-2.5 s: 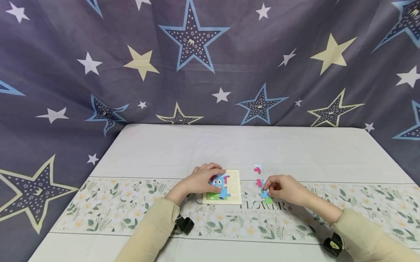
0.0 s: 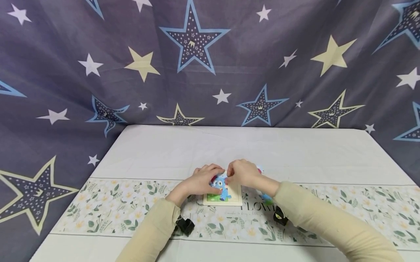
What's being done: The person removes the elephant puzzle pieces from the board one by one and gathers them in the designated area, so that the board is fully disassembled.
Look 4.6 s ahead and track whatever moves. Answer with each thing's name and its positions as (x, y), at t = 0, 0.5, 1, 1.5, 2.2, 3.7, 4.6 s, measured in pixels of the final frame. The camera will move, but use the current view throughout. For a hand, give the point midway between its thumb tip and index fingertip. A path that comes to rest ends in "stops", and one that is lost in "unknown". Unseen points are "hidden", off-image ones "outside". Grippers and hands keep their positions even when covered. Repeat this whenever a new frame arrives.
elephant forehead puzzle piece: (222, 176) (222, 176) (222, 176) (222, 176) (222, 176) (224, 176) (247, 171)
right hand: (222, 179) (223, 179) (223, 179) (222, 178) (222, 176) (226, 176) (248, 168)

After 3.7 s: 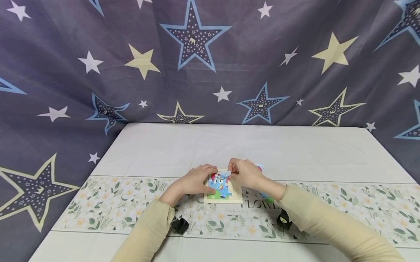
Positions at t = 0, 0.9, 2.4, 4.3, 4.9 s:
elephant forehead puzzle piece: (224, 174) (248, 169) (275, 165) stops
right hand: (226, 174) (248, 166) (275, 162) stops

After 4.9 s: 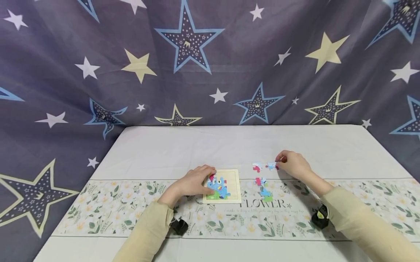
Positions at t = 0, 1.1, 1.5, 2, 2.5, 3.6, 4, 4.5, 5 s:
right hand: (271, 161) (227, 168) (218, 180) stops

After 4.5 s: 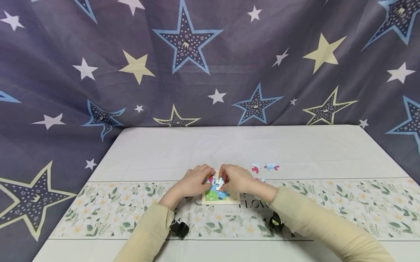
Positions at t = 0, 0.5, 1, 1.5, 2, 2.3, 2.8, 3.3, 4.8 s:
elephant eye puzzle piece: (220, 182) (220, 182) (220, 181) (222, 182) (224, 181) (228, 180) (240, 179) (253, 178) (276, 177)
right hand: (216, 184) (216, 184) (216, 182) (219, 182) (222, 179) (225, 175) (236, 174) (247, 172) (271, 171)

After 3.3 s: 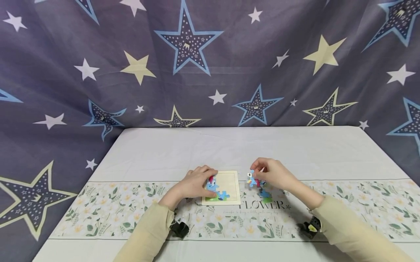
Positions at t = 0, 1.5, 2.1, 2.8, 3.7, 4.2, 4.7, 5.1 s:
elephant eye puzzle piece: (253, 178) (276, 178) stops
right hand: (248, 172) (271, 172) (270, 173) (270, 174) (270, 173) (264, 171) (247, 173) (232, 181)

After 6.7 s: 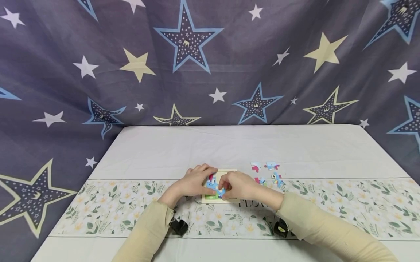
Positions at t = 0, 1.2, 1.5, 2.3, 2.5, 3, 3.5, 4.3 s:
elephant feet and grass puzzle piece: (220, 194) (220, 192) (221, 192) (233, 186) (240, 186) (255, 188) (266, 186) (280, 191)
right hand: (217, 194) (217, 194) (218, 192) (230, 183) (236, 182) (251, 185) (263, 182) (276, 187)

